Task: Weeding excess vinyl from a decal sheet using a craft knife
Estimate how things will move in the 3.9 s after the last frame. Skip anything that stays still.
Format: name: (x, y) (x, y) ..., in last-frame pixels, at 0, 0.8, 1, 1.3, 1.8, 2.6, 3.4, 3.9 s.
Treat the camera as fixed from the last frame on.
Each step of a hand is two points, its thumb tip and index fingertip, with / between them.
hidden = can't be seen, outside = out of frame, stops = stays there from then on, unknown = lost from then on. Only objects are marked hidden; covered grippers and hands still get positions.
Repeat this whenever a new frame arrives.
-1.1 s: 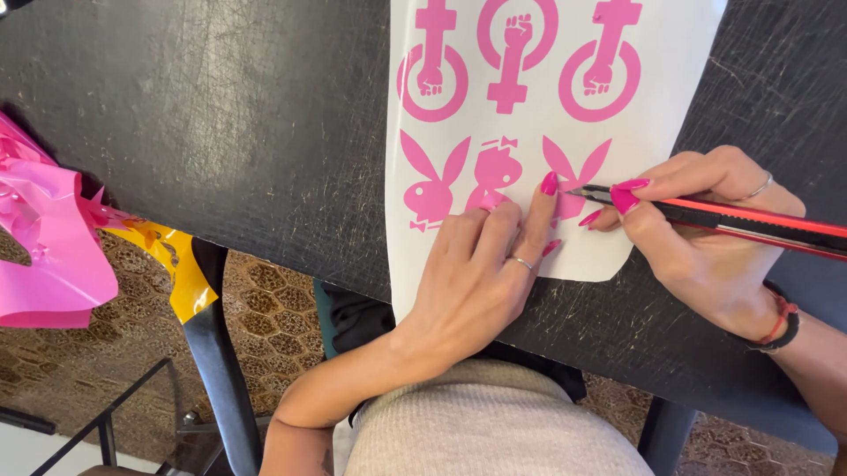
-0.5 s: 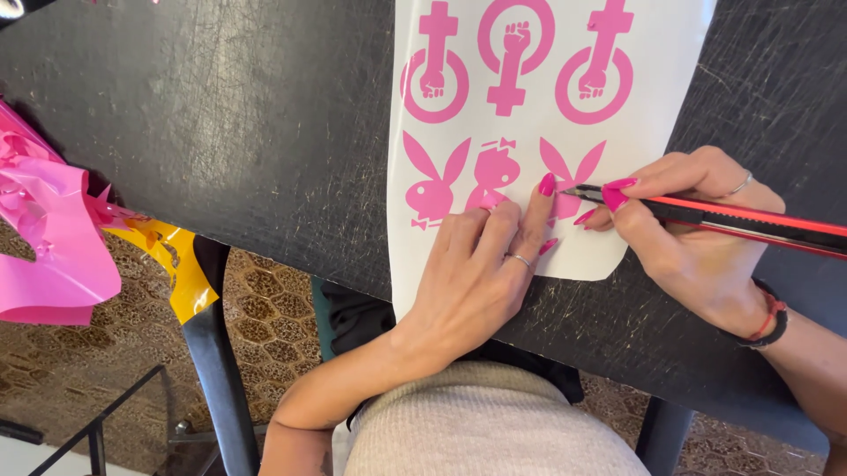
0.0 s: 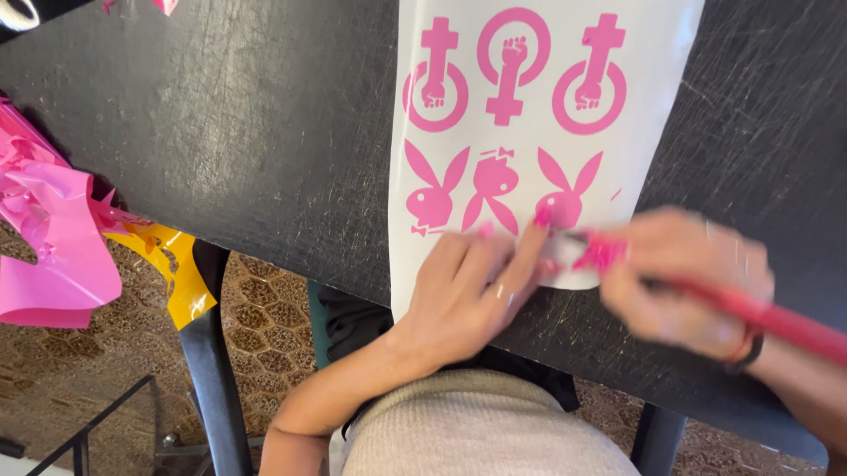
red craft knife: (721, 299) (627, 403) (653, 404) outside (806, 113) (590, 315) (182, 305) (141, 315)
small wad of pink vinyl scraps: hidden hidden hidden (731, 84) (707, 12) (464, 249) (142, 288) outside
left hand: (545, 259)/(543, 225) (517, 465)/(533, 448) (507, 431)/(532, 397) (548, 144)/(565, 91) (579, 34)/(588, 31) (429, 258)/(452, 210) (73, 412)/(82, 415) (19, 355)/(12, 369)
right hand: (605, 246)/(620, 250) (548, 394)/(584, 406) (569, 392)/(616, 411) (780, 184)/(737, 135) (733, 35)/(763, 72) (527, 259)/(539, 293) (154, 291)/(133, 281) (24, 345)/(42, 379)

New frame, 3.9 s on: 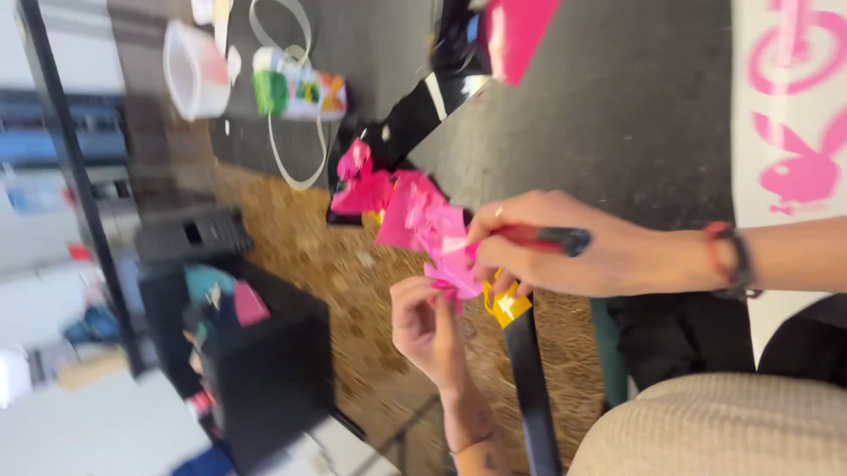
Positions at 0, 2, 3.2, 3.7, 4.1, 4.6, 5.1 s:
red craft knife: (529, 238) hidden hidden hidden outside (516, 20) (529, 158)
white sheet with pink decals: (801, 93) (801, 93) outside outside outside stops
dark pink vinyl strip: (519, 33) (519, 33) (519, 33) (519, 33) (519, 33) (519, 33) outside
left hand: (445, 285)/(443, 292) (755, 236)/(765, 235) outside outside unknown
right hand: (477, 252)/(479, 278) outside unknown

